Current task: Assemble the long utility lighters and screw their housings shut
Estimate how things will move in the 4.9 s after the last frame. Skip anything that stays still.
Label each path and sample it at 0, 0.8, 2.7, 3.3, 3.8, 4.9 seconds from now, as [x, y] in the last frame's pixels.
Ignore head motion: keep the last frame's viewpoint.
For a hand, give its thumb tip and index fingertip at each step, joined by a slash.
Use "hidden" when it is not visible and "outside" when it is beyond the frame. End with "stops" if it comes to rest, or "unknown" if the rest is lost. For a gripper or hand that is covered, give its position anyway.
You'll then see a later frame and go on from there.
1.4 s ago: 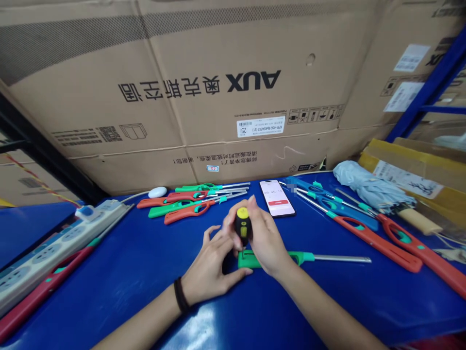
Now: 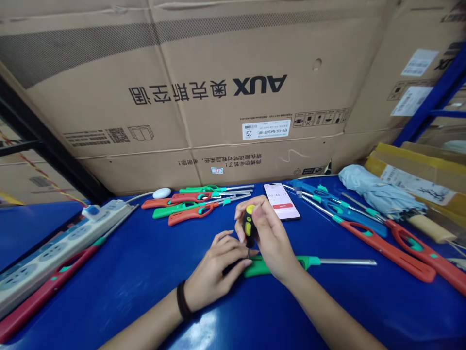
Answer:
yellow and black screwdriver: [249, 225] [252, 226] [256, 232] [252, 231] [259, 236] [295, 214]
green long utility lighter: [299, 262] [298, 256] hidden hidden [292, 251] [291, 256]
right hand: [253, 205]/[247, 217] [239, 218]/[239, 221] [228, 233]/[237, 222] [227, 235]/[237, 220] [225, 237]/[237, 219] [269, 198]/[270, 198]

